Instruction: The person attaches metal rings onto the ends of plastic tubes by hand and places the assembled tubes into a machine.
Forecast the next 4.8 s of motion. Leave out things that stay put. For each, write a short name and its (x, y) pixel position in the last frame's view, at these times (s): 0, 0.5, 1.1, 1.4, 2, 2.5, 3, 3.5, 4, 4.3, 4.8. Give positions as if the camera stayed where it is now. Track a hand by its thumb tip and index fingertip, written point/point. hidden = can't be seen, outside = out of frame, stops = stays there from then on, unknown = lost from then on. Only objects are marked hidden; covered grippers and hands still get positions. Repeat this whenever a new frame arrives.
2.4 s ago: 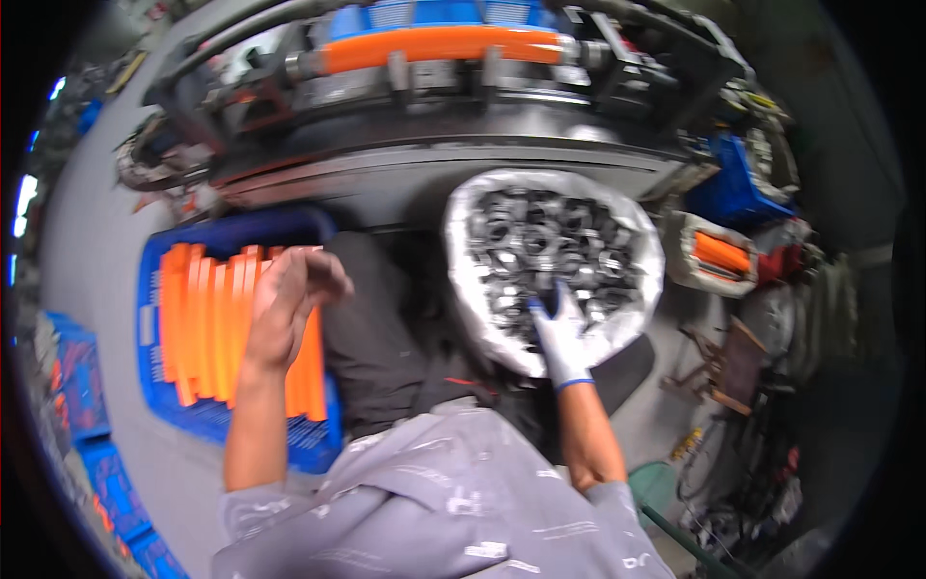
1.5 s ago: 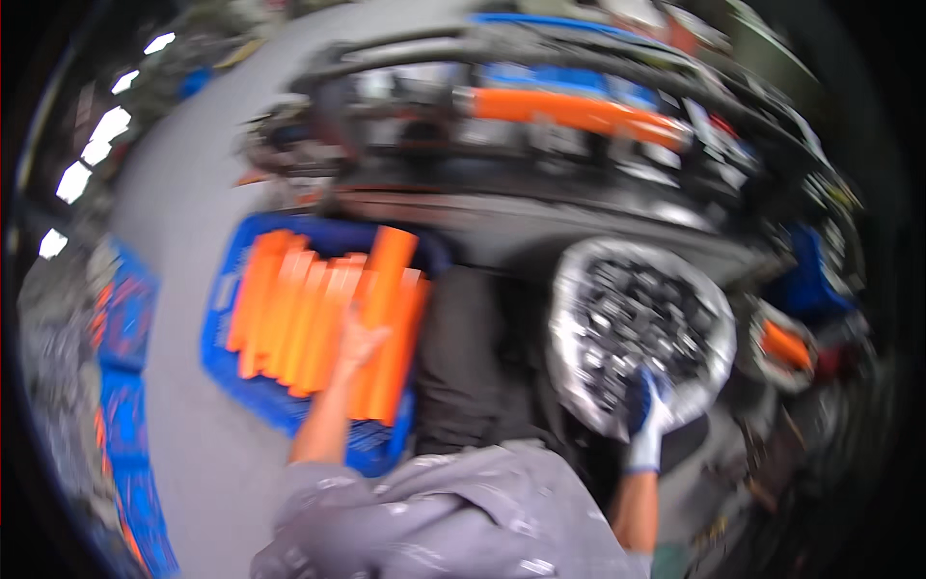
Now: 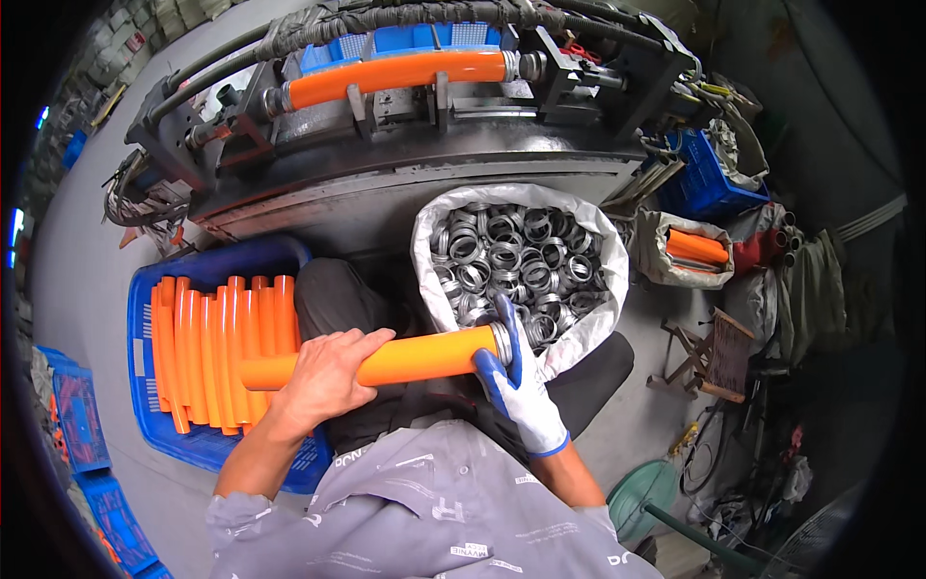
orange plastic tube: (373, 362) (304, 281) (374, 327) (370, 324) (376, 323) (374, 327) (363, 319) (362, 310) (357, 322) stops
silver metal ring: (501, 343) (231, 147) (242, 292) (242, 306) (251, 313) (235, 318) (223, 304) (246, 317) (210, 306) (197, 307) (204, 301)
silver metal ring: hidden hidden hidden (555, 309) (521, 324) (511, 327) (498, 326) (510, 308) (503, 334) (495, 340) (491, 332)
left hand: (368, 381)/(386, 334) (342, 332)/(333, 291) (330, 307)/(356, 305) (323, 305)/(347, 303) (334, 310)/(357, 307) (343, 316)/(361, 310) (337, 311)/(348, 298) (301, 303)/(327, 291) (312, 313)/(329, 298) (332, 325)/(336, 302) (332, 321)/(340, 297)
right hand: (479, 357)/(502, 304) (565, 285)/(579, 272) (550, 308)/(568, 279) (543, 304)/(551, 298) (526, 315)/(506, 311) (506, 335)/(512, 291) (470, 345)/(508, 285) (514, 315)/(500, 283) (519, 341)/(508, 289) (504, 310)/(484, 303) (487, 320)/(483, 297)

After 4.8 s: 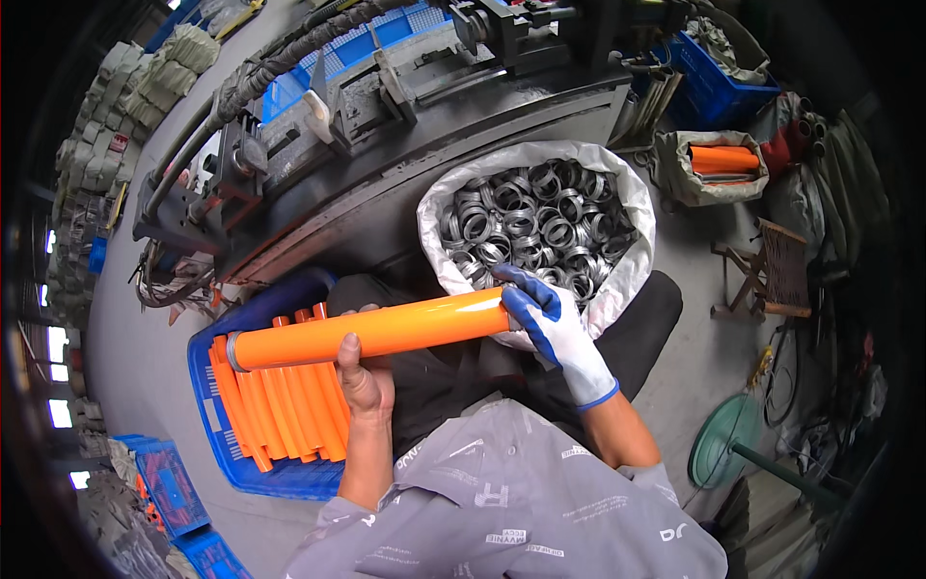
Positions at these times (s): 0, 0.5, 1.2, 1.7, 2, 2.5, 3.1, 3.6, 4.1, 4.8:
orange plastic tube: (370, 331) (375, 329) (377, 330) (378, 329) (387, 322) (370, 277) (305, 232) (335, 232) (345, 81) (347, 97)
silver metal ring: (233, 352) (246, 344) (257, 356) (263, 357) (284, 358) (289, 373) (238, 322) (199, 274) (241, 153) (250, 161)
silver metal ring: (512, 307) (507, 308) (502, 298) (494, 301) (488, 291) (445, 200) (304, 154) (483, 200) (461, 27) (455, 46)
left hand: (350, 338)/(356, 313) (330, 332)/(349, 313) (333, 335)/(347, 312) (326, 337)/(343, 313) (334, 326)/(341, 312) (314, 302)/(347, 283) (270, 300)/(310, 256) (294, 239)/(324, 225) (338, 65)/(345, 68) (340, 90)/(351, 102)
right hand: (503, 296)/(498, 273) (500, 351)/(503, 273) (492, 336)/(502, 261) (482, 349)/(492, 262) (489, 329)/(502, 256) (556, 271)/(586, 240) (550, 290)/(573, 261) (546, 289)/(568, 261) (544, 292)/(567, 260) (547, 280)/(572, 251)

